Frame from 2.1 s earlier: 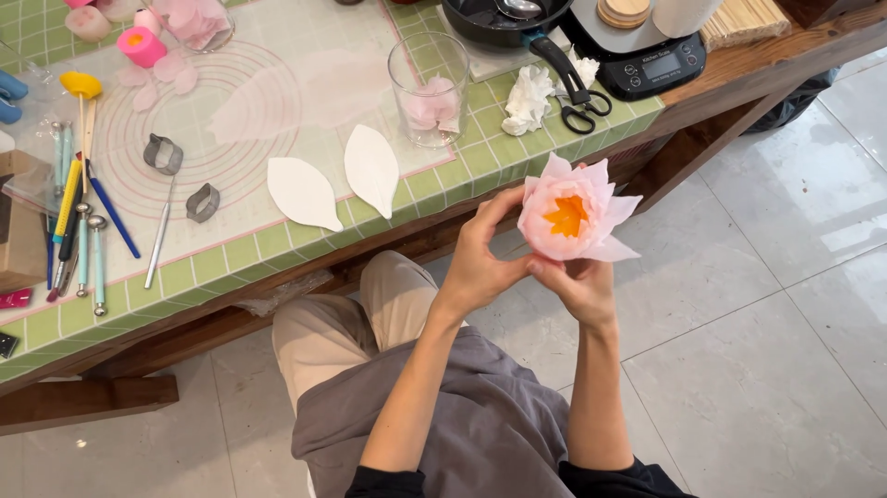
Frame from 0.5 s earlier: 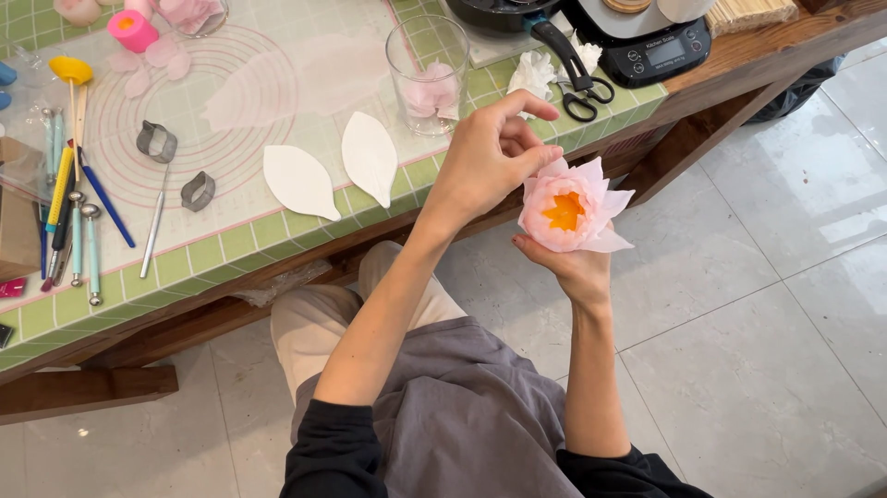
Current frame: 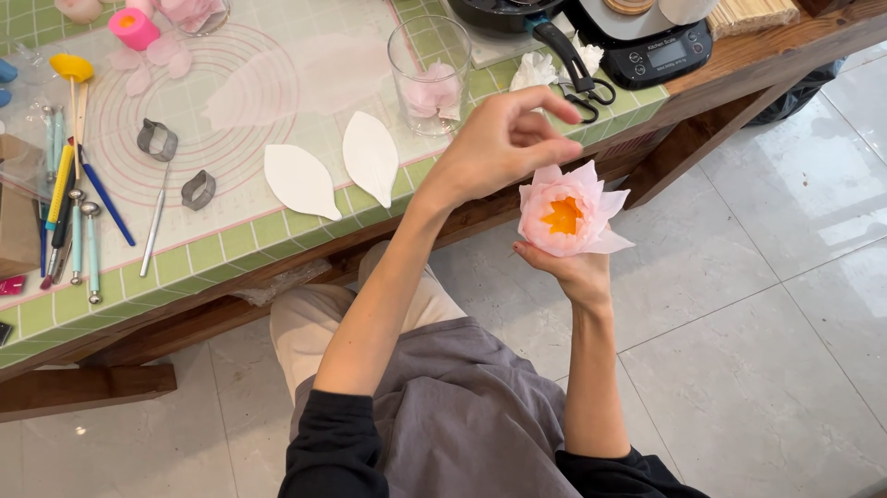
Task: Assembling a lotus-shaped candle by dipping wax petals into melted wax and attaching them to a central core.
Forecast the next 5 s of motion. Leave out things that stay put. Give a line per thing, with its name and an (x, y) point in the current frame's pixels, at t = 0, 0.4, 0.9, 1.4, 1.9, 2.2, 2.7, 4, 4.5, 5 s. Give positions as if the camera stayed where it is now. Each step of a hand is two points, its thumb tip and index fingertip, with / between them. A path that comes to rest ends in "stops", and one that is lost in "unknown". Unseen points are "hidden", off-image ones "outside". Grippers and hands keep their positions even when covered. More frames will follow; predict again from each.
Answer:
pink lotus candle with orange center: (565, 214) (560, 217) (551, 224) (551, 225) (588, 210) (590, 199) (564, 218) (605, 205) (602, 204) (608, 199)
pale pink wax petal: hidden hidden hidden hidden hidden hidden hidden hidden (453, 104) (450, 36)
left hand: (570, 154)/(571, 125) (587, 160)/(588, 132) (606, 198)/(620, 167) (609, 209)/(620, 171) (556, 160)/(576, 116) (568, 265)/(564, 172) (539, 256)/(537, 177) (445, 74)/(445, 62) (448, 111)/(447, 78) (443, 23)/(439, 28)
right hand: (518, 248)/(541, 203) (518, 254)/(543, 199) (519, 269)/(539, 203) (520, 269)/(540, 206) (541, 251)/(565, 186) (548, 239)/(583, 186) (521, 268)/(555, 181) (569, 234)/(586, 172) (562, 230)/(587, 168) (570, 223)/(590, 170)

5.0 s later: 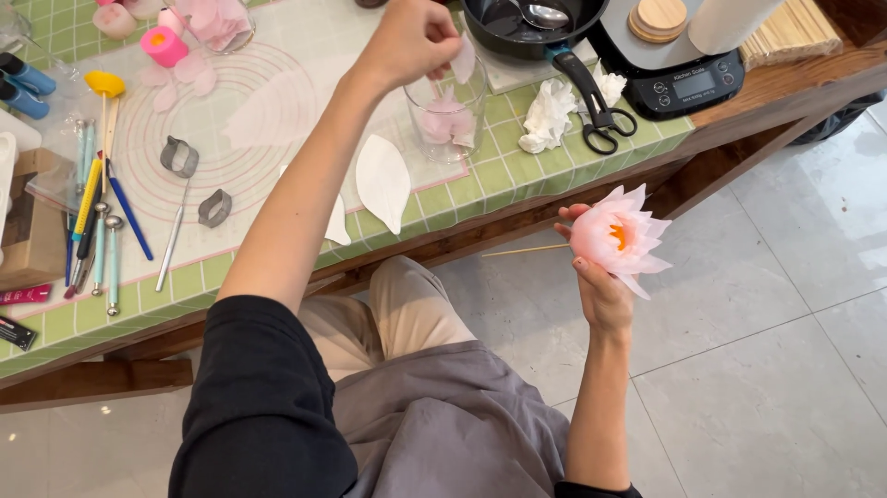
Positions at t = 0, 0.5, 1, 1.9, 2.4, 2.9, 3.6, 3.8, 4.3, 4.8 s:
pink lotus candle with orange center: (617, 238) (616, 232) (648, 233) (634, 231) (622, 253) (630, 287) (610, 273) (609, 270) (606, 270) (601, 270)
pale pink wax petal: (463, 58) outside outside outside outside (582, 195) (581, 231) stops
left hand: (456, 46)/(452, 49) outside outside outside outside (572, 178)/(569, 174) (572, 214)/(574, 209) (569, 216)/(572, 213) (574, 230)/(579, 218) (580, 216)/(577, 210)
right hand: (575, 261)/(600, 204) (576, 253)/(592, 203) (607, 248)/(631, 201) (585, 253)/(625, 192) (558, 278)/(602, 214) (565, 313)/(633, 219) (549, 297)/(602, 236) (548, 293)/(596, 242) (545, 292)/(589, 245) (538, 289)/(581, 236)

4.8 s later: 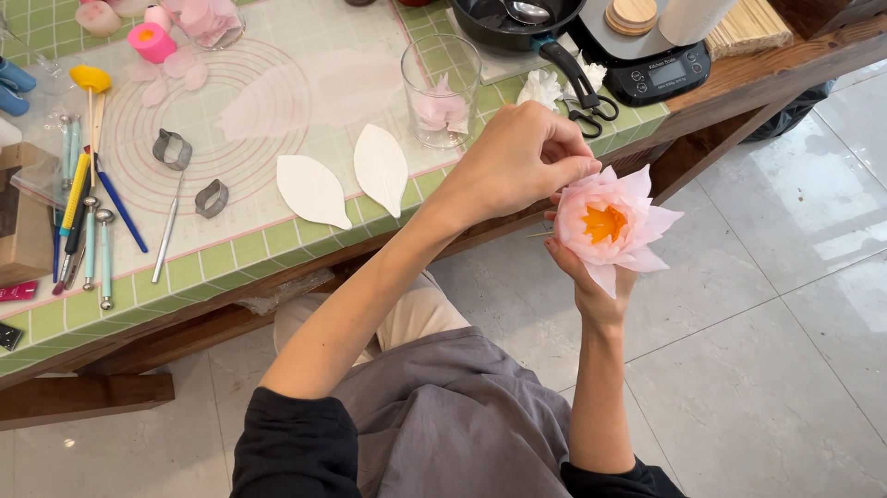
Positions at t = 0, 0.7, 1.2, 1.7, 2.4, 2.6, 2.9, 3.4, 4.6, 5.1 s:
pink lotus candle with orange center: (606, 223) (604, 223) (606, 222) (605, 219) (597, 226) (601, 227) (594, 227) (592, 232) (577, 234) (604, 222)
left hand: (590, 165)/(585, 162) (590, 163)/(584, 170) (587, 161)/(590, 158) (543, 188)/(563, 167) (533, 211)/(560, 194) (535, 214)/(566, 196) (528, 214)/(559, 196) (530, 220)/(558, 202) (536, 263)/(559, 192) (532, 242)/(543, 207)
right hand: (547, 246)/(585, 194) (546, 243)/(580, 192) (547, 242)/(583, 185) (550, 243)/(588, 195) (540, 246)/(578, 204) (540, 245)/(582, 193) (530, 248)/(573, 190) (530, 248)/(571, 189) (513, 271)/(569, 187) (552, 236)/(596, 194)

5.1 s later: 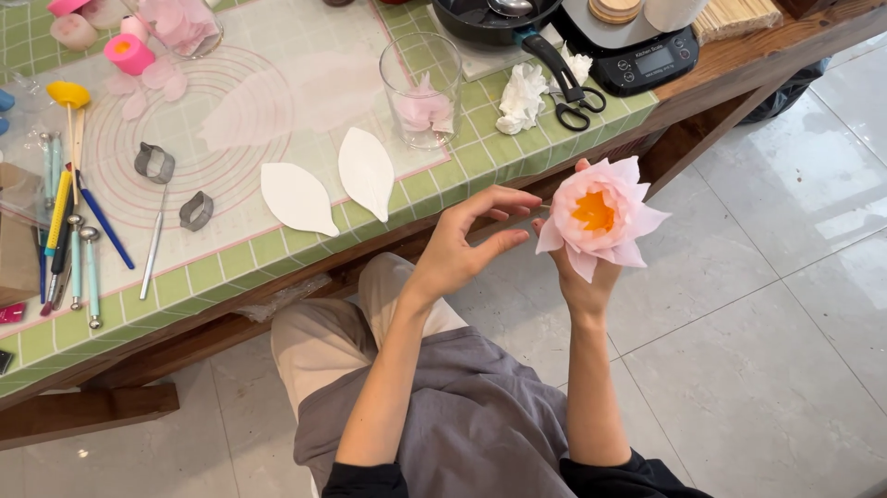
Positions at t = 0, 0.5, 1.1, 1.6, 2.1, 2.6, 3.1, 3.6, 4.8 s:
pink lotus candle with orange center: (595, 213) (582, 215) (532, 200) (587, 194) (575, 208) (565, 211) (558, 217) (580, 202) (610, 176)
left hand: (523, 238)/(532, 202) (537, 244)/(538, 206) (519, 224)/(515, 181) (553, 218)/(568, 163) (529, 158)/(558, 140) (537, 154)/(564, 146) (569, 162)/(561, 163) (481, 38)/(489, 33) outside
right hand: (544, 230)/(586, 185) (538, 226)/(576, 190) (484, 233)/(546, 185) (550, 215)/(578, 188) (550, 232)/(565, 200) (534, 245)/(547, 202) (536, 250)/(546, 209) (558, 232)/(571, 191) (568, 200)/(576, 167)

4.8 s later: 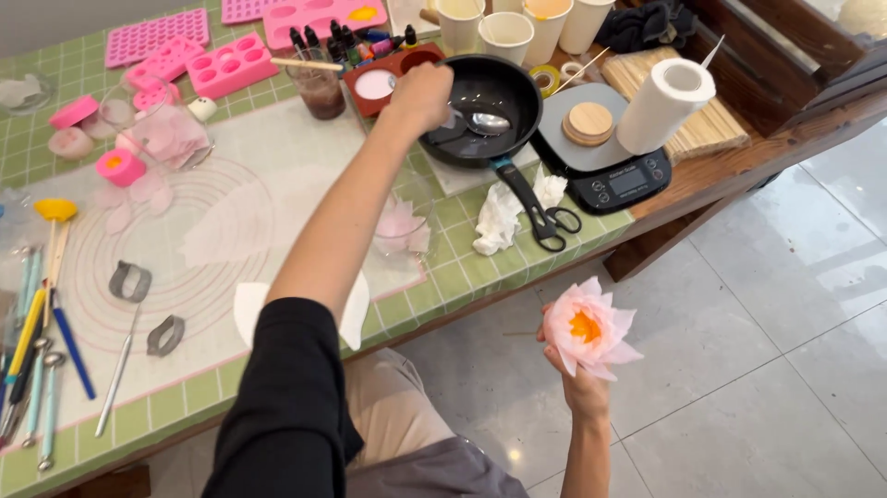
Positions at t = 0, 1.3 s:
pink lotus candle with orange center: (585, 328) (562, 345)
pale pink wax petal: (448, 116) (424, 111)
left hand: (441, 109)/(444, 97) (415, 94)/(421, 87)
right hand: (541, 351)/(551, 312) (519, 368)/(553, 307)

